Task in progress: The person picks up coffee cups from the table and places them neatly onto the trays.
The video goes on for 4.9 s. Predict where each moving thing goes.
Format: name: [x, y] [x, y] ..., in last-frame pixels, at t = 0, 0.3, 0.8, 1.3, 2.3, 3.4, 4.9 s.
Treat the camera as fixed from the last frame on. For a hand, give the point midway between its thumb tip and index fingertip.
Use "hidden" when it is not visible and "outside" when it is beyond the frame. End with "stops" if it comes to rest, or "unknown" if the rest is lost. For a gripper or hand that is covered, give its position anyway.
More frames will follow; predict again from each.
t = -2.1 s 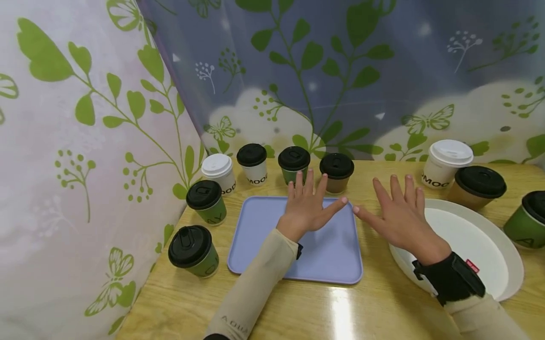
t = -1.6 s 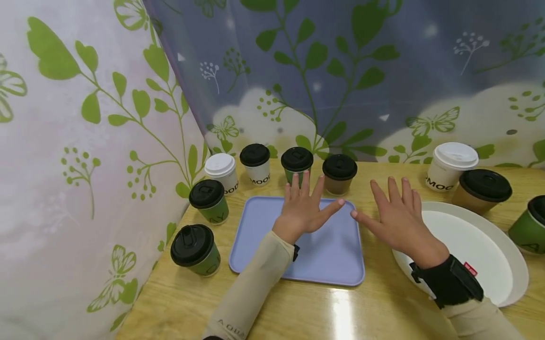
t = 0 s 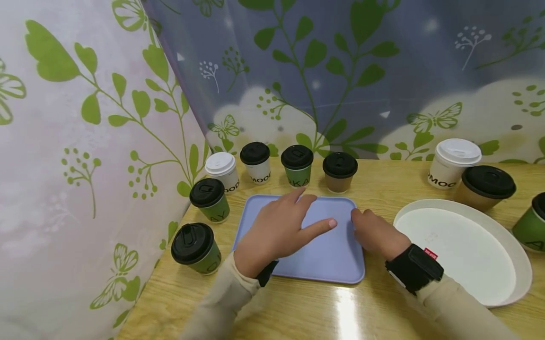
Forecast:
green paper cup with black lid: [198, 248] [198, 248] [198, 248] [198, 248] [198, 248] [201, 248] [220, 237]
left hand: [322, 207] [302, 209] [255, 204] [221, 217] [222, 233] [213, 230] [229, 218]

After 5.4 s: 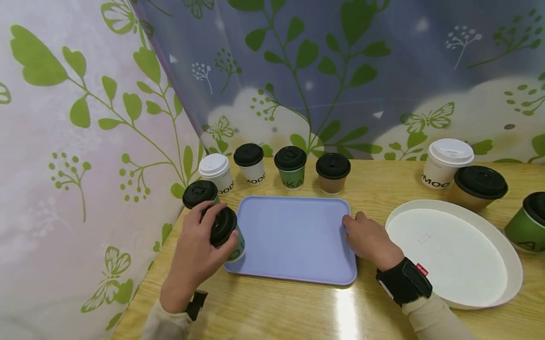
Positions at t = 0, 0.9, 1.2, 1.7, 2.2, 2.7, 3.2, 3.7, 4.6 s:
green paper cup with black lid: [224, 234] [238, 226] [243, 222] [245, 213] [249, 208] [252, 203] [254, 202] [253, 204] [259, 208]
left hand: [234, 217] [247, 210] [252, 207] [254, 198] [259, 193] [261, 190] [262, 188] [262, 190] [269, 194]

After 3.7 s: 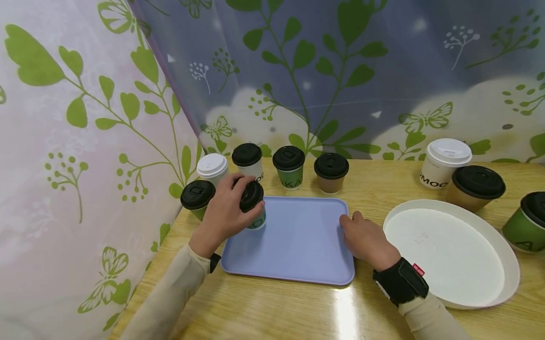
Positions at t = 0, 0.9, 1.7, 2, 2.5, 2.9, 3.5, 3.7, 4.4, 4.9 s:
green paper cup with black lid: [250, 204] [257, 208] [268, 217] [269, 217] [265, 211] [259, 209] [247, 207] [243, 206] [247, 202] [247, 200]
left hand: [260, 190] [267, 194] [278, 204] [279, 203] [275, 197] [269, 194] [256, 192] [252, 190] [254, 187] [254, 186]

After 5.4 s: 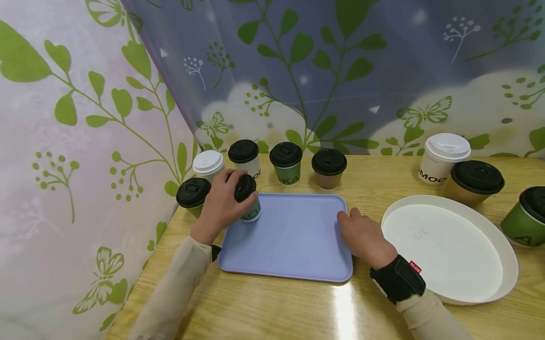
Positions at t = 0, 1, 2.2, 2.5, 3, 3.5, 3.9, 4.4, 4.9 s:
left hand: [253, 182] [253, 180] [253, 179] [251, 179] [225, 181] [198, 191] [190, 195] [191, 197] [195, 196]

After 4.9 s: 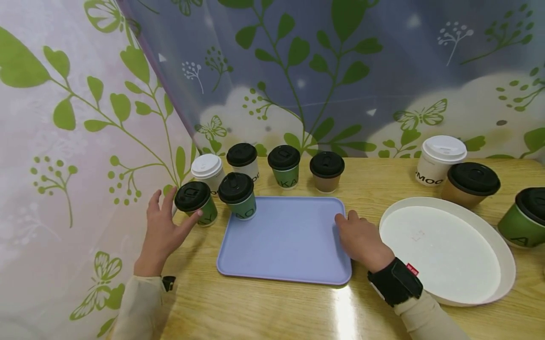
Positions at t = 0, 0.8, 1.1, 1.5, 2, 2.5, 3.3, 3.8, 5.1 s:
green paper cup with black lid: [197, 204] [197, 204] [197, 204] [197, 204] [197, 204] [198, 203] [196, 205] [192, 207] [203, 217]
left hand: [193, 200] [198, 199] [199, 199] [199, 198] [203, 195] [204, 194] [200, 195] [196, 196] [210, 206]

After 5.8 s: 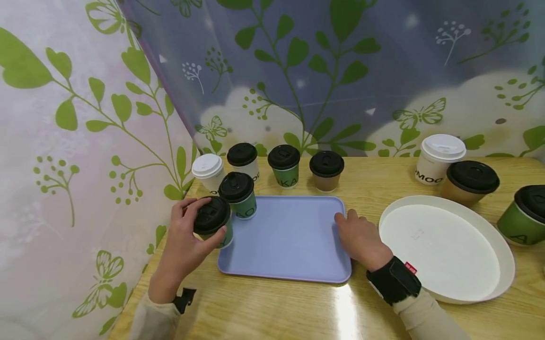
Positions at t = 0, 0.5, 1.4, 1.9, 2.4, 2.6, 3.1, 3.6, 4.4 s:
green paper cup with black lid: [215, 222] [222, 226] [225, 223] [225, 224] [226, 228] [229, 229] [233, 231] stops
left hand: [221, 213] [229, 217] [232, 214] [232, 215] [234, 219] [237, 220] [241, 222] [241, 225] [240, 227]

